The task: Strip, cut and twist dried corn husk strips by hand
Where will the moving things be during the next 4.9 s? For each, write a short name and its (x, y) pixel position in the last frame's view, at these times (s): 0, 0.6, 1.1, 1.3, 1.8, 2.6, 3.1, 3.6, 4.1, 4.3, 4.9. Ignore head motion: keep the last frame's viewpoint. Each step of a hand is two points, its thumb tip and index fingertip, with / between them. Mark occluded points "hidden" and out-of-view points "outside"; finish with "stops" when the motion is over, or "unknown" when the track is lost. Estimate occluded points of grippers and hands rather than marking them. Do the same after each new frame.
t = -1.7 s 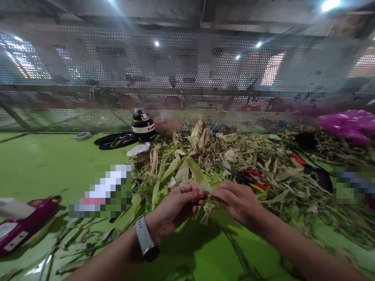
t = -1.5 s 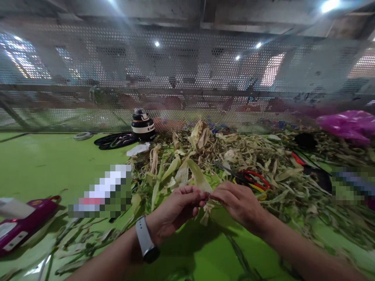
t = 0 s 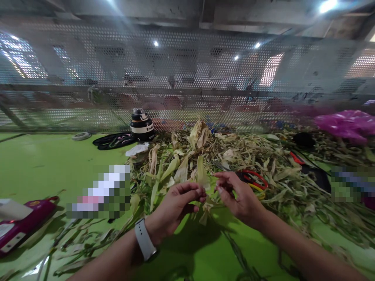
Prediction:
twisted green corn husk strip: (204, 183) (206, 182) (211, 186) (209, 187) (211, 187) (204, 185) stops
left hand: (205, 192)/(203, 192) (207, 195)/(205, 194) (211, 198)/(209, 198) (211, 196)/(208, 197) (209, 196)/(208, 198) (207, 197)/(203, 198) (213, 198)/(212, 205) (206, 195)/(205, 195) (208, 195)/(208, 199) (213, 197)/(210, 203) (210, 195)/(208, 197)
right hand: (220, 191)/(213, 179) (214, 193)/(211, 193) (215, 193)/(213, 195) (214, 192)/(213, 194) (214, 193)/(213, 196) (213, 196)/(210, 195) (213, 194)/(214, 197) (216, 188)/(216, 188) (212, 193)/(214, 195) (212, 194)/(215, 193) (212, 189)/(216, 193)

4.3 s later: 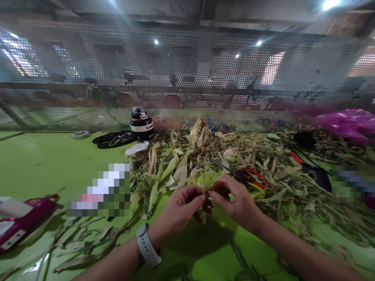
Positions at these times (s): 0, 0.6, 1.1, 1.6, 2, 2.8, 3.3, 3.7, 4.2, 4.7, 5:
left hand: (212, 196)/(210, 202) (210, 194)/(207, 196) (207, 192)/(204, 195) (212, 197)/(210, 201) (210, 195)/(207, 196) (210, 196)/(212, 199) (211, 195)/(211, 198) (203, 191)/(201, 193) (204, 192)/(204, 194) (210, 195)/(210, 202) (210, 196)/(210, 205)
right hand: (212, 192)/(214, 192) (211, 188)/(215, 192) (211, 194)/(209, 194) (211, 190)/(213, 190) (214, 183)/(217, 186) (211, 192)/(213, 193) (211, 188)/(213, 192) (213, 190)/(212, 189) (211, 195)/(208, 194) (211, 190)/(213, 192) (211, 189)/(213, 193)

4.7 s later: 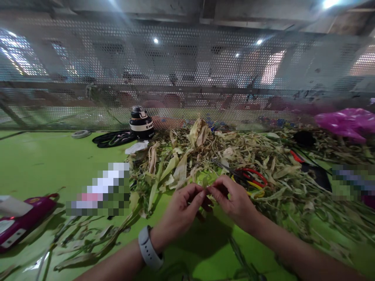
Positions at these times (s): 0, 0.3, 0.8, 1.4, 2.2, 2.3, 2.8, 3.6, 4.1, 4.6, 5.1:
twisted green corn husk strip: (206, 187) (206, 189) (205, 189) (206, 195) (207, 192) (207, 190) (208, 191) (207, 189) (206, 191) (208, 189) (208, 187)
left hand: (210, 194)/(210, 200) (210, 195)/(210, 204) (209, 194)/(207, 203) (206, 191)/(205, 202) (209, 196)/(203, 196) (209, 196)/(202, 196) (209, 196)/(203, 195) (205, 191)/(199, 191) (206, 194)/(203, 193) (208, 193)/(208, 196) (204, 192)/(204, 193)
right hand: (210, 189)/(213, 191) (210, 188)/(213, 192) (209, 190)/(215, 198) (210, 193)/(215, 203) (211, 191)/(216, 201) (211, 192)/(215, 201) (211, 192)/(214, 201) (213, 196)/(209, 191) (213, 198)/(207, 196) (212, 191)/(210, 192) (212, 191)/(211, 189)

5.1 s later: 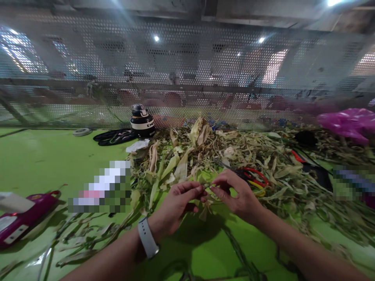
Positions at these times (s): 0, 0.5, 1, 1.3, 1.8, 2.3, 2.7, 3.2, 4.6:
twisted green corn husk strip: (209, 186) (208, 188) (209, 187) (207, 187) (209, 188) (206, 186) (208, 188) (209, 186) (255, 150)
left hand: (205, 190)/(205, 192) (208, 192)/(208, 196) (209, 193)/(211, 198) (204, 190)/(203, 189) (213, 194)/(212, 197) (205, 189)/(205, 190) (211, 192)/(210, 199) (209, 193)/(212, 192) (176, 159)/(174, 158)
right hand: (213, 190)/(212, 188) (213, 190)/(213, 193) (214, 190)/(214, 189) (212, 192)/(208, 190) (213, 190)/(213, 192) (212, 191)/(208, 188) (213, 190)/(214, 194) (212, 188)/(212, 194) (259, 148)/(258, 151)

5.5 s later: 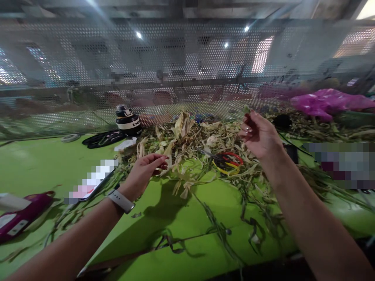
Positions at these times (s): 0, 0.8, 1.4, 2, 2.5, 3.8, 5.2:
twisted green corn husk strip: (247, 109) (255, 101) (201, 140) (197, 150) (194, 156) (193, 154) (186, 165)
corn husk flower sprig with green stem: (187, 186) (187, 186) (187, 186) (187, 186) (191, 181) (190, 170) (188, 170)
left hand: (168, 158)/(167, 160) (199, 171)/(201, 171) unknown
right hand: (249, 112)/(252, 118) (262, 103)/(260, 116) (202, 138)/(206, 144) (197, 149)/(202, 154) (193, 157)/(198, 161) (197, 159)/(196, 160) (189, 164)/(189, 168)

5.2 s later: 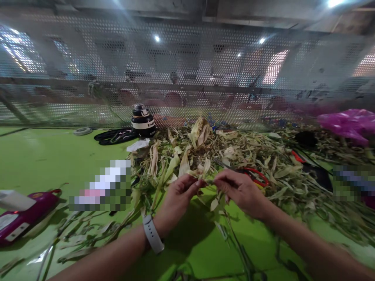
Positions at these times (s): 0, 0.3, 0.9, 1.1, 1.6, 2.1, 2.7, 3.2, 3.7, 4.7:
left hand: (205, 183)/(204, 183) (208, 189)/(210, 190) (208, 189)/(208, 189) (208, 188)/(208, 191) (207, 188)/(207, 190) (210, 187)/(205, 195) (208, 190)/(208, 195) (210, 192)/(208, 196) (209, 189)/(211, 190) (214, 197)/(213, 195)
right hand: (216, 182)/(214, 186) (210, 185)/(211, 191) (211, 185)/(212, 192) (211, 182)/(214, 190) (212, 183)/(213, 189) (212, 190)/(210, 193) (210, 189)/(211, 196) (211, 192)/(212, 198) (210, 191)/(212, 196) (218, 179)/(218, 184)

